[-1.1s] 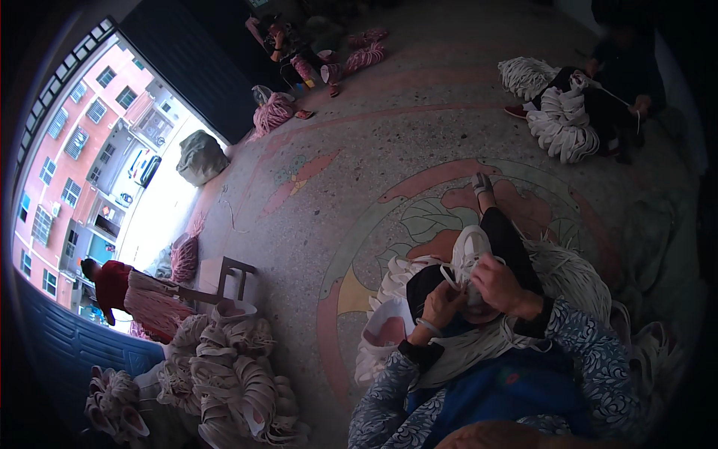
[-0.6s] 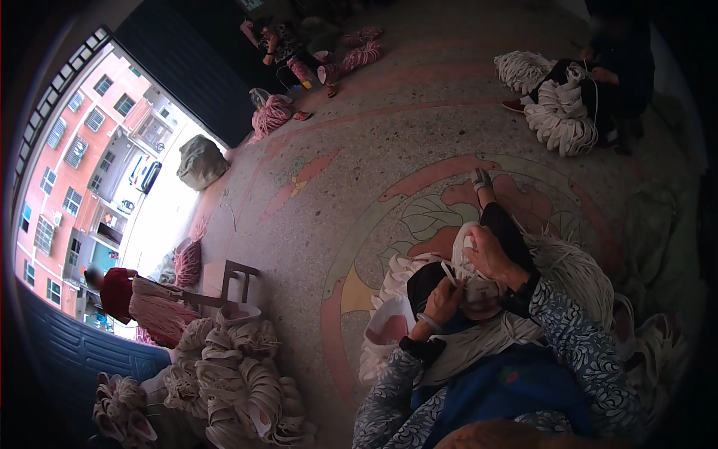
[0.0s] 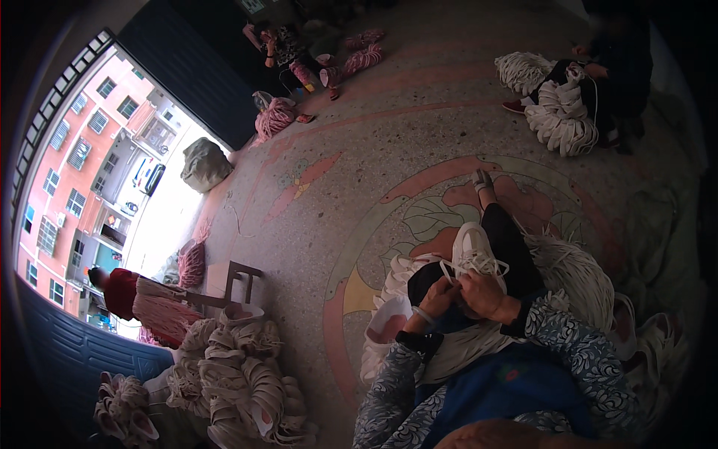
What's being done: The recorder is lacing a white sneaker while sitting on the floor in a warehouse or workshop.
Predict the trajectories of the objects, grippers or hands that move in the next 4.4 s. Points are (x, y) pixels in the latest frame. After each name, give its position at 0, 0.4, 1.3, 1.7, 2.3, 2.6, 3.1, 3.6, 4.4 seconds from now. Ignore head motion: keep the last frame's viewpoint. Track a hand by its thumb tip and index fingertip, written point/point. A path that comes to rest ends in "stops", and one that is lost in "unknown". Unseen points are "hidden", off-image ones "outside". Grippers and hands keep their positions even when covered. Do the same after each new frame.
left hand: (461, 286)/(461, 283) (463, 286)/(463, 283) (442, 260)/(440, 264) (445, 287)/(455, 287) outside outside unknown
right hand: (464, 291)/(465, 284) (468, 290)/(469, 283) (505, 266)/(506, 241) (510, 293)/(505, 260) (519, 306)/(514, 278) (519, 302)/(514, 274) stops

